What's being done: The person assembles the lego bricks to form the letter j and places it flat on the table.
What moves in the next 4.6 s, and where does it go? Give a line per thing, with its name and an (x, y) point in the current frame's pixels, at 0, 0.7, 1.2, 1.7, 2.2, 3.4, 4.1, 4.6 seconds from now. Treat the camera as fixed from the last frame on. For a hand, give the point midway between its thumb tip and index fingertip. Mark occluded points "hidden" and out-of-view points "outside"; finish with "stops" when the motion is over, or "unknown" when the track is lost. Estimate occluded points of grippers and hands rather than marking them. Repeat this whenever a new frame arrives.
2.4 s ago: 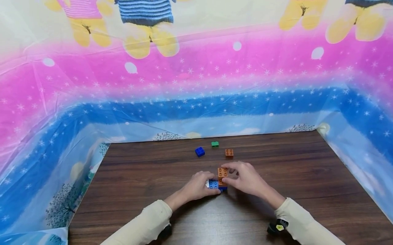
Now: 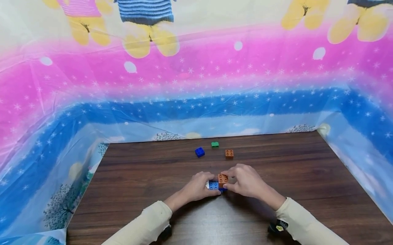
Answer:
right hand: (217, 177) (217, 176) (220, 166) (224, 157) (226, 152) stops

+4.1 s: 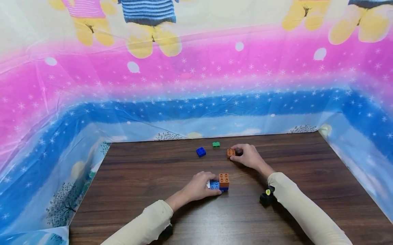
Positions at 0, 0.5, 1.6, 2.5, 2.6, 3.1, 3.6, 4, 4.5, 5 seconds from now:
orange square lego brick: (232, 153) (231, 151) (226, 160) (224, 169) (224, 171) (224, 174) stops
right hand: (226, 151) (226, 150) (220, 159) (219, 168) (219, 169) (219, 172) stops

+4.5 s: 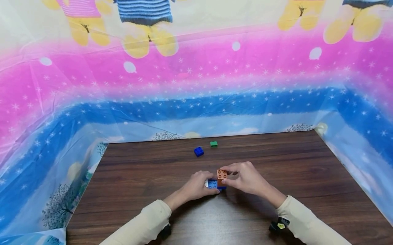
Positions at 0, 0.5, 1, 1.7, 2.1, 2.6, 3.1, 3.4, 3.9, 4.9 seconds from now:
right hand: (216, 172) (217, 172) (217, 173) (217, 173) (217, 173) (216, 168) (216, 156) (214, 152) (208, 148) (196, 148)

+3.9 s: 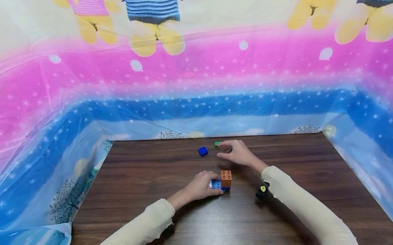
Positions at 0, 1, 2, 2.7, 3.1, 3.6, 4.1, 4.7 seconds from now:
dark blue square lego brick: (203, 151) (203, 151) (204, 153) (207, 151) (212, 151) (217, 153) (221, 155) (227, 163)
right hand: (213, 148) (201, 148) (199, 151) (203, 150) (207, 150) (212, 151) (216, 154) (221, 162)

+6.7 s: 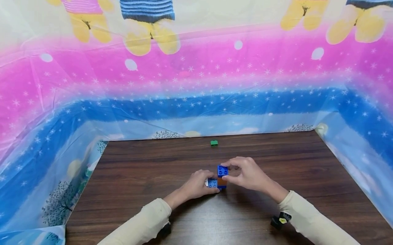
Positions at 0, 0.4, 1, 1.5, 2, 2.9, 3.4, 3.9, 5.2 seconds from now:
dark blue square lego brick: (223, 171) (222, 171) (223, 171) (222, 170) (223, 171) (223, 171) (223, 170) (222, 162) (219, 151)
left hand: (215, 182) (215, 182) (215, 182) (215, 182) (215, 181) (209, 181) (203, 181) (201, 178) (201, 171)
right hand: (217, 169) (217, 169) (216, 170) (217, 171) (217, 170) (217, 170) (218, 170) (217, 162) (215, 151)

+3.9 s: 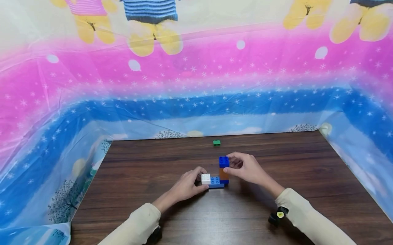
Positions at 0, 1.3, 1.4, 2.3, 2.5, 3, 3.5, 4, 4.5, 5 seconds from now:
dark blue square lego brick: (224, 162) (221, 150) stops
left hand: (204, 177) (203, 171) stops
right hand: (220, 162) (217, 151) (218, 150) (218, 151) (218, 152) (218, 154) (219, 148) (218, 141) (213, 140) (214, 142)

